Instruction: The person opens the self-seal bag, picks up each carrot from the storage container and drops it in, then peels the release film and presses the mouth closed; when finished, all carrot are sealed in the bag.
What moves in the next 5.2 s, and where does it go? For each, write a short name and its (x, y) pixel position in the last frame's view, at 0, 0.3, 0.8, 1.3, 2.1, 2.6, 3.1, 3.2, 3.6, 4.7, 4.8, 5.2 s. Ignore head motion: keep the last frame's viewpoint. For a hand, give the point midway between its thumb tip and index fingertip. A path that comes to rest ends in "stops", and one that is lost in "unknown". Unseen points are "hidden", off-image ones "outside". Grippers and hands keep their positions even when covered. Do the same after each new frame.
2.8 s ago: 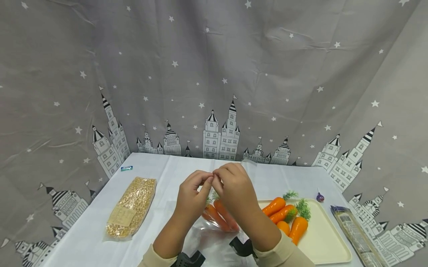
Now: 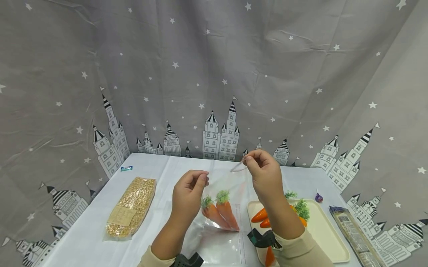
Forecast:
thin clear release film strip: (238, 167) (241, 164) (256, 157) (275, 154) (294, 151) (297, 152) (315, 163) (317, 167) hidden hidden hidden hidden
left hand: (199, 174) (197, 174) (193, 173) (193, 173) (191, 173) (192, 174) (189, 174) (189, 175) (189, 175) (194, 176) stops
right hand: (238, 158) (244, 154) (264, 145) (288, 138) (309, 136) (316, 138) (318, 143) (320, 148) (329, 162) (323, 153) (317, 151) (286, 151)

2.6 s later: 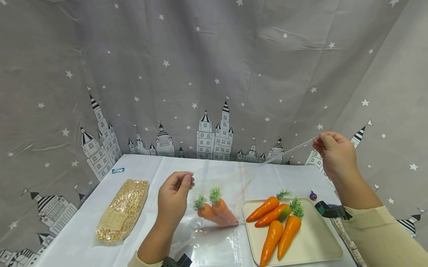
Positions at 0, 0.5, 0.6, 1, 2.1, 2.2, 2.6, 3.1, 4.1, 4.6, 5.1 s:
thin clear release film strip: (291, 150) (310, 160) (311, 164) hidden hidden hidden hidden hidden hidden hidden hidden
left hand: (184, 175) (181, 175) (181, 175) (181, 176) (186, 176) (186, 176) (187, 176) (188, 177) (176, 179) (178, 182) (174, 183)
right hand: (310, 135) (312, 140) (314, 144) (323, 159) (317, 150) (311, 147) (280, 149) (232, 165) (232, 174) (236, 177) (238, 178)

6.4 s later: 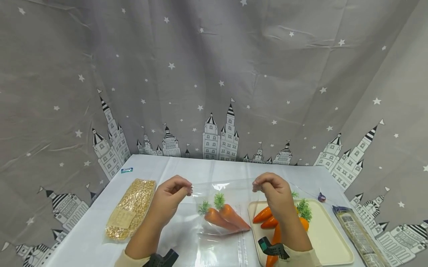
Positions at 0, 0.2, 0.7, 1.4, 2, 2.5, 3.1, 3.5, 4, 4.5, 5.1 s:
clear self-seal bag with two carrots: (222, 209) (221, 209) (222, 209) (223, 210) (223, 210) (224, 210) (223, 211) (224, 211) (224, 211) (223, 214) (221, 219)
left hand: (182, 186) (180, 186) (182, 185) (182, 184) (183, 185) (186, 184) (188, 183) (191, 193) (192, 192) (195, 193) (199, 193)
right hand: (251, 181) (253, 179) (246, 177) (247, 184) (249, 184) (247, 182) (245, 180) (247, 180) (248, 179) (240, 182) (200, 191)

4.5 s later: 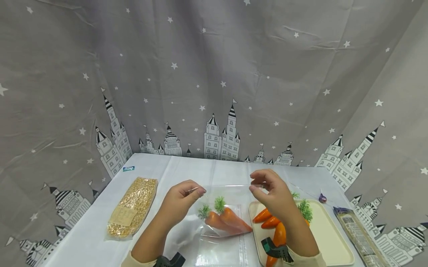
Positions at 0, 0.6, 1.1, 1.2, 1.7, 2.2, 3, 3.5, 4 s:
clear self-seal bag with two carrots: (225, 213) (223, 218) (221, 217) (220, 217) (222, 215) (221, 214) (223, 212) (222, 208) (220, 205)
left hand: (197, 191) (201, 191) (200, 193) (200, 194) (196, 195) (195, 193) (206, 221) (205, 217) (202, 211)
right hand: (242, 182) (203, 190) (207, 200) (209, 201) (227, 200) (234, 197) (232, 200) (226, 217) (222, 216)

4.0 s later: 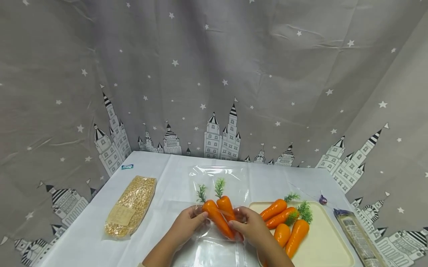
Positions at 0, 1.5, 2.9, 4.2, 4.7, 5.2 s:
clear self-seal bag with two carrots: (219, 205) (202, 173) (192, 177) stops
left hand: (201, 211) (185, 177) (170, 172) (202, 217) (208, 223) (212, 228)
right hand: (221, 217) (201, 179) (194, 184) (219, 189) (230, 217) (223, 235)

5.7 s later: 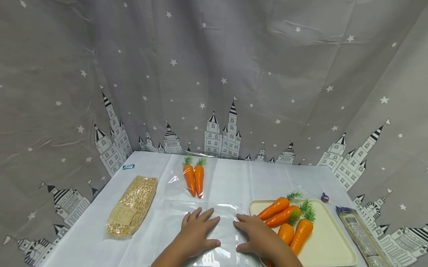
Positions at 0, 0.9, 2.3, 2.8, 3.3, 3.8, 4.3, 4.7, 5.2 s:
left hand: (213, 230) (209, 224) stops
right hand: (225, 236) (225, 236) (251, 216) (280, 213) (298, 219) (299, 227) (301, 231) (302, 232) (303, 234)

